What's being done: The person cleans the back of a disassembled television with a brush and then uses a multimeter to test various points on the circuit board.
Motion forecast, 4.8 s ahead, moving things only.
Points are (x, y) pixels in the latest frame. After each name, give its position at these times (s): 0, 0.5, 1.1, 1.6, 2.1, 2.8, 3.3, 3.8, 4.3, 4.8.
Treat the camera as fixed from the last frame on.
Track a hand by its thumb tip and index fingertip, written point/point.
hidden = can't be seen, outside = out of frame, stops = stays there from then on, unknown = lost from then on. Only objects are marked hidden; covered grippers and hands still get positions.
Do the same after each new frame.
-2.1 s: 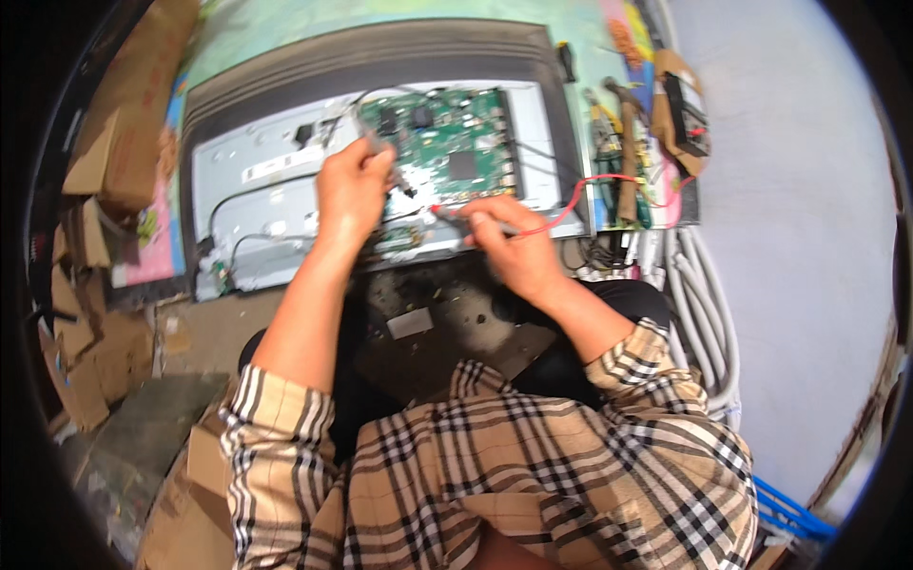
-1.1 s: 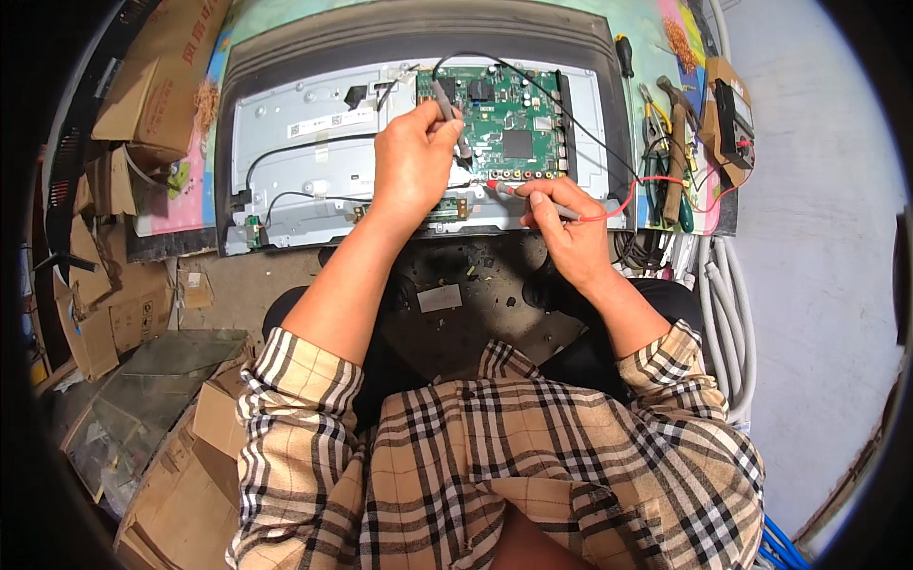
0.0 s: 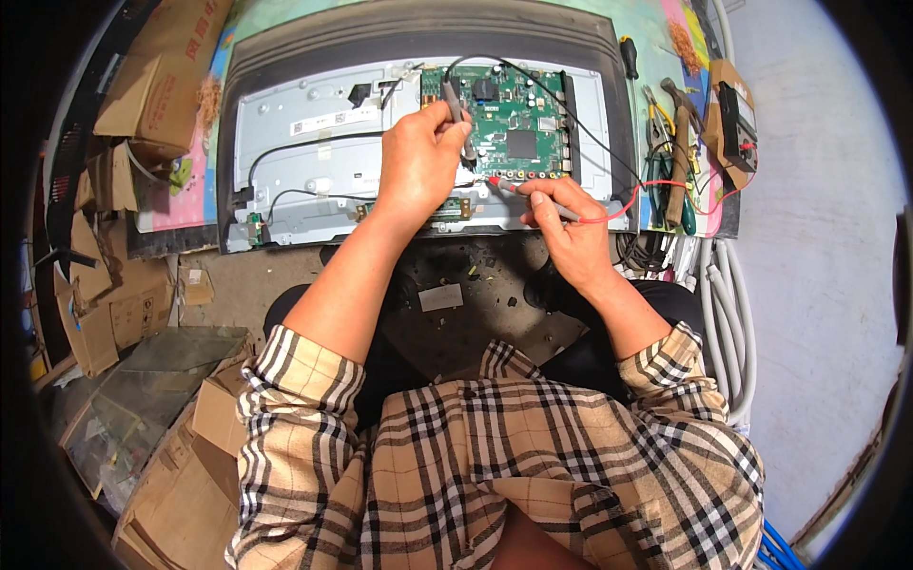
grey multimeter probe with black lead: (458, 121) (451, 121) (442, 123) (443, 116) (459, 117) (462, 118) (464, 117) (470, 114) (509, 138) (569, 236)
grey multimeter probe with red tip and lead: (535, 197) (526, 192) (512, 196) (518, 195) (535, 185) (534, 181) (535, 180) (595, 170) (615, 168) (614, 187)
left hand: (461, 128)/(461, 123) (452, 125)/(451, 120) (446, 129)/(446, 123) (446, 127)/(446, 121) (463, 126)/(460, 120) (468, 127)/(467, 117) (465, 125)/(466, 112) (474, 124)/(476, 112) (505, 144)/(511, 127) (556, 244)/(576, 225)
right hand: (535, 193)/(523, 190) (526, 190)/(515, 185) (515, 191)/(502, 183) (518, 189)/(504, 181) (534, 181)/(525, 173) (533, 178)/(525, 171) (535, 181)/(525, 168) (591, 153)/(582, 158) (613, 158)/(605, 154) (615, 179)/(606, 171)

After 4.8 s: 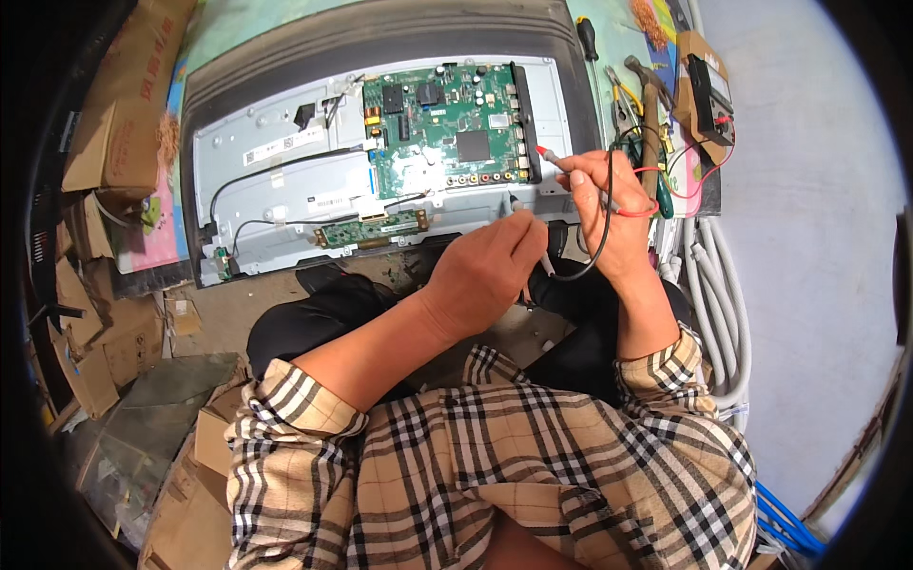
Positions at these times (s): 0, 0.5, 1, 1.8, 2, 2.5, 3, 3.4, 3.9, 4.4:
grey multimeter probe with black lead: (534, 238) (538, 237) (532, 234) (512, 217) (509, 201) (511, 194) (517, 189) (520, 187) (504, 143) (535, 121)
grey multimeter probe with red tip and lead: (576, 180) (573, 184) (549, 194) (531, 194) (532, 202) (533, 206) (538, 207) (545, 208) (547, 164) (550, 149)
left hand: (522, 248)/(539, 225) (533, 257)/(548, 235) (534, 258)/(544, 233) (517, 231)/(523, 210) (505, 215)/(508, 188) (507, 208)/(509, 185) (510, 212)/(511, 183) (517, 212)/(517, 187) (536, 154)/(526, 146) (517, 154)/(524, 114)
right hand: (576, 171)/(566, 164) (570, 180)/(559, 166) (551, 186)/(535, 174) (531, 183)/(516, 174) (525, 197)/(513, 175) (527, 204)/(516, 158) (530, 190)/(517, 160) (538, 186)/(522, 160) (550, 142)/(533, 112) (557, 130)/(546, 109)

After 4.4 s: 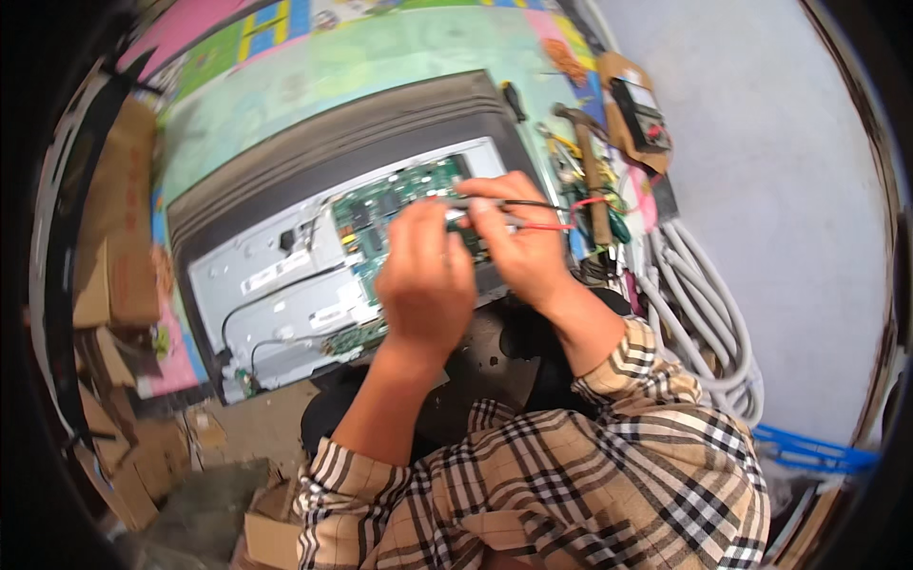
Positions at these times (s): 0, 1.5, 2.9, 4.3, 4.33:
grey multimeter probe with black lead: (459, 204) (347, 227) (357, 325) (644, 60) (629, 77)
grey multimeter probe with red tip and lead: (478, 222) (379, 238) (379, 335) (637, 58) (623, 74)
left hand: (453, 234)/(448, 202) (349, 232)/(342, 233) (368, 315)/(342, 284) (466, 372)/(456, 358) (466, 371)/(456, 357)
right hand: (479, 205)/(467, 191) (372, 240)/(365, 220) (366, 329)/(361, 315) (659, 59)/(646, 57) (645, 75)/(631, 73)

